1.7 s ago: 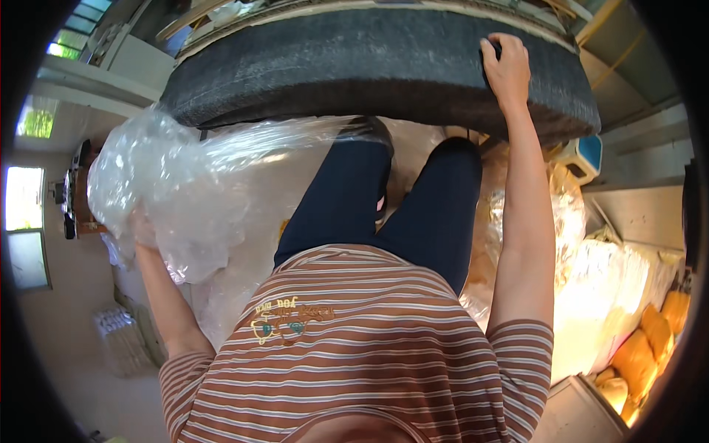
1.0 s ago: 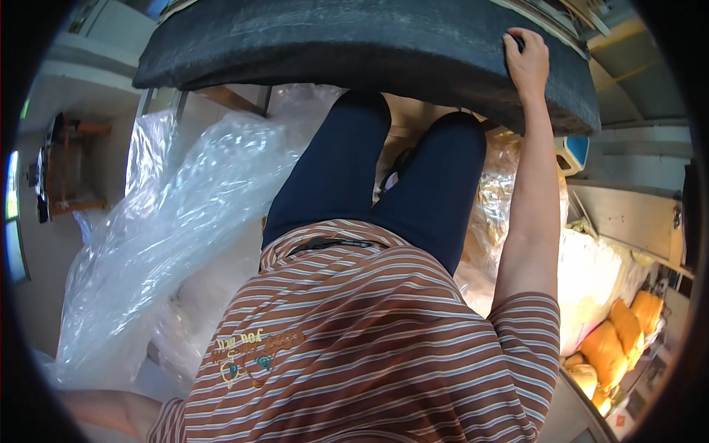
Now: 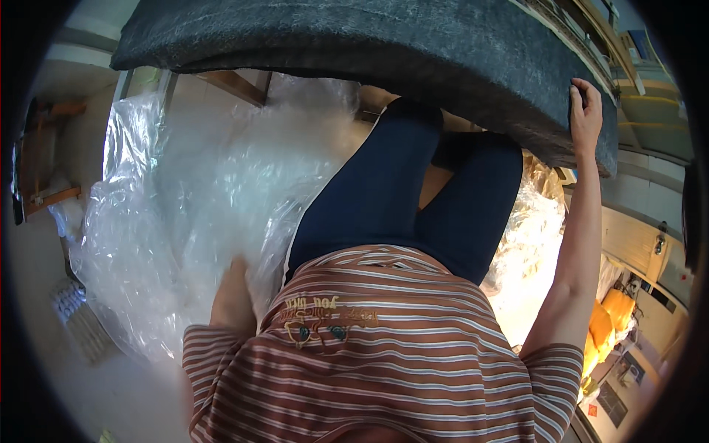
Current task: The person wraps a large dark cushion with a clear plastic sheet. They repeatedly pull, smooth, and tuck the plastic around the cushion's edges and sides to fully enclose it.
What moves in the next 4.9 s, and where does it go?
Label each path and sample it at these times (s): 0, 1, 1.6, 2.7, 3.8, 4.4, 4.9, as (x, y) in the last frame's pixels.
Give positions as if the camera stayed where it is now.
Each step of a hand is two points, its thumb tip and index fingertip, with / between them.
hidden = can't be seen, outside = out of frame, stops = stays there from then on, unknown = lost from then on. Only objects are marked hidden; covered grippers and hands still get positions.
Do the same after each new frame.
clear plastic sheet: (227, 210) (119, 238) stops
clear plastic sheet: (530, 238) (530, 222) (514, 230) (545, 262) (510, 221) (510, 228) (552, 245)
left hand: (252, 253)/(248, 247) (219, 192)/(221, 194) (411, 108)/(396, 75) (409, 102)/(394, 68) (413, 108)/(401, 75) (418, 113)/(405, 81) (488, 166)/(503, 167)
right hand: (575, 87)/(576, 80) (572, 221)/(568, 219) (524, 221)/(525, 220) (572, 198)/(568, 193) (486, 223)/(483, 228) (512, 208)/(510, 213) (561, 209)/(558, 206)

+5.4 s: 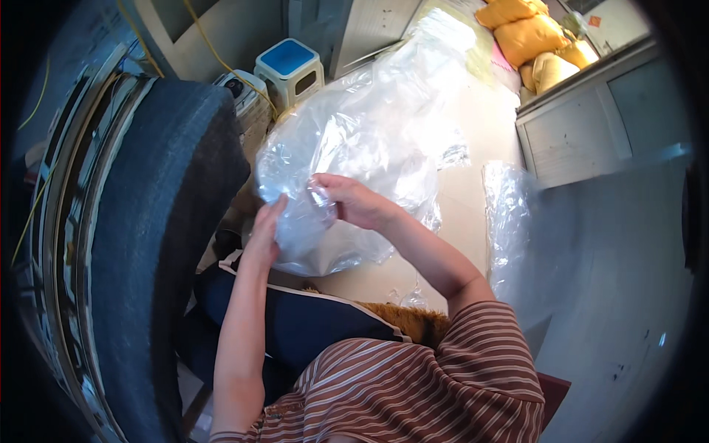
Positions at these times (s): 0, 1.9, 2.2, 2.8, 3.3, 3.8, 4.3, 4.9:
clear plastic sheet: (343, 177) (207, 300) (215, 310) (192, 312) (190, 315) (198, 318) (200, 298) (186, 284)
left hand: (277, 196)/(289, 196) (148, 423)/(129, 430) (151, 432)/(141, 434) (125, 438)/(116, 441) (146, 438)/(138, 439) (138, 428)/(132, 435) outside outside
right hand: (319, 185)/(315, 188) (189, 87)/(187, 79) outside (181, 105)/(169, 89) (223, 85)/(207, 72) (184, 74)/(189, 62) (131, 171)/(144, 159) (121, 170)/(136, 159)

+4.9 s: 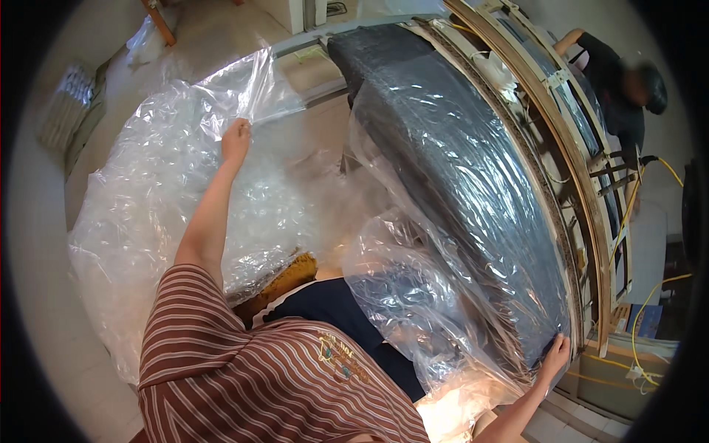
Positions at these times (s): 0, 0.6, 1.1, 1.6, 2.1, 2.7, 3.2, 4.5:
clear plastic sheet: (443, 233) (493, 248) (493, 248) (493, 248) (493, 248) (493, 248) (493, 248) hidden
clear plastic sheet: (244, 97) (268, 160) (265, 225) (395, 335) (449, 399) (516, 429) (555, 406) (466, 269)
left hand: (249, 126)/(245, 124) (384, 281)/(382, 266) (324, 219)/(329, 207) outside (510, 388)/(508, 386) (501, 361)/(519, 363) (401, 90)/(413, 77) (460, 101)/(447, 96)
right hand: (563, 334)/(558, 346) (448, 236)/(447, 221) (460, 399)/(441, 393) (382, 381)/(356, 343) outside (525, 417)/(531, 412) outside (542, 368)/(538, 377)

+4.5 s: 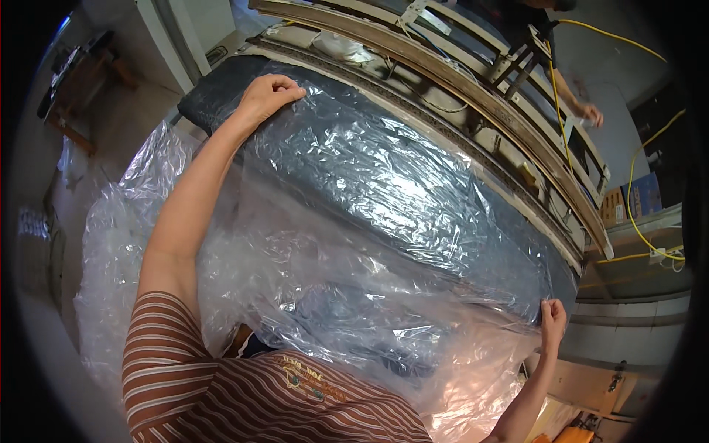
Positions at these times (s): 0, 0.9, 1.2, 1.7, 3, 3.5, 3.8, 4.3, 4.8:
clear plastic sheet: (366, 255) (362, 243) (360, 244) (356, 247) (338, 238) (331, 241) (324, 247) (384, 272) (432, 287)
left hand: (304, 94)/(294, 96) (292, 84)/(291, 75) (288, 94)/(283, 91) (278, 105)/(272, 105) (273, 68)/(272, 60) (265, 57)/(264, 55) (253, 58)/(252, 57) (224, 56)/(225, 57) (210, 56)/(209, 56)
right hand: (545, 302)/(546, 313) (552, 296)/(551, 303) (551, 294)/(551, 302) (552, 294)/(551, 302) (472, 398)/(472, 399) (485, 391)/(485, 390) (493, 386)/(494, 381) (503, 380)/(504, 380) (563, 303)/(563, 298)

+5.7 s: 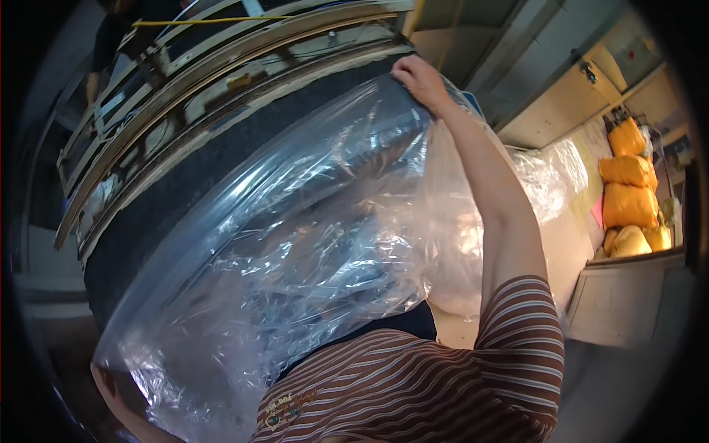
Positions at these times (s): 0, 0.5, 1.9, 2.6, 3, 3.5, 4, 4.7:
clear plastic sheet: (305, 238) (283, 224) (302, 197) (256, 260) (208, 294) (199, 301) (197, 307) (282, 255)
left hand: (109, 380)/(95, 363) (88, 281)/(87, 281) (90, 251)/(92, 255) (82, 300)/(84, 294) (78, 314)/(79, 311) (78, 320)/(81, 317) (74, 328)/(76, 324) (75, 327)/(77, 321)
right hand: (396, 73)/(396, 70) (418, 45)/(420, 46) (421, 29)/(429, 35) (396, 83)/(396, 61) (402, 86)/(412, 82) (405, 87)/(409, 86) (405, 90)/(406, 89) (374, 96)/(378, 94)

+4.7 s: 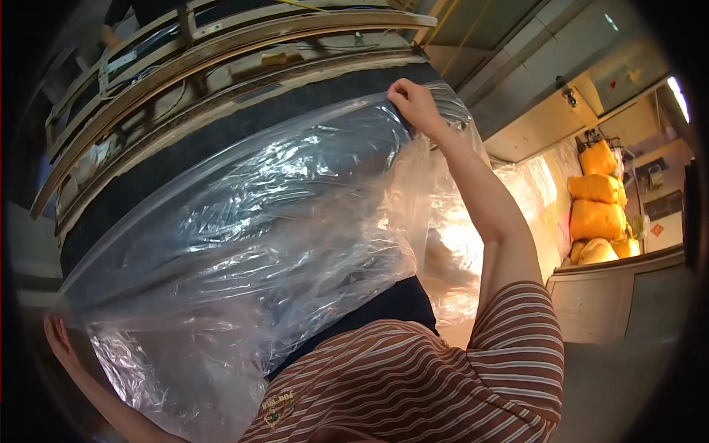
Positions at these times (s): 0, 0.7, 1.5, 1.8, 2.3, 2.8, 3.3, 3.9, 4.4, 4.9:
clear plastic sheet: (294, 238) (315, 222) (300, 230) (264, 201) (247, 211) (253, 201) (251, 214) (294, 211) (359, 215) (342, 254)
right hand: (393, 95)/(395, 93) (398, 109)/(399, 105) (376, 75)/(375, 73) outside (417, 52)/(418, 53) (416, 47)/(426, 49) (416, 41)/(419, 49) (413, 90)/(421, 94) (443, 114)/(446, 121) (418, 124)/(412, 120)

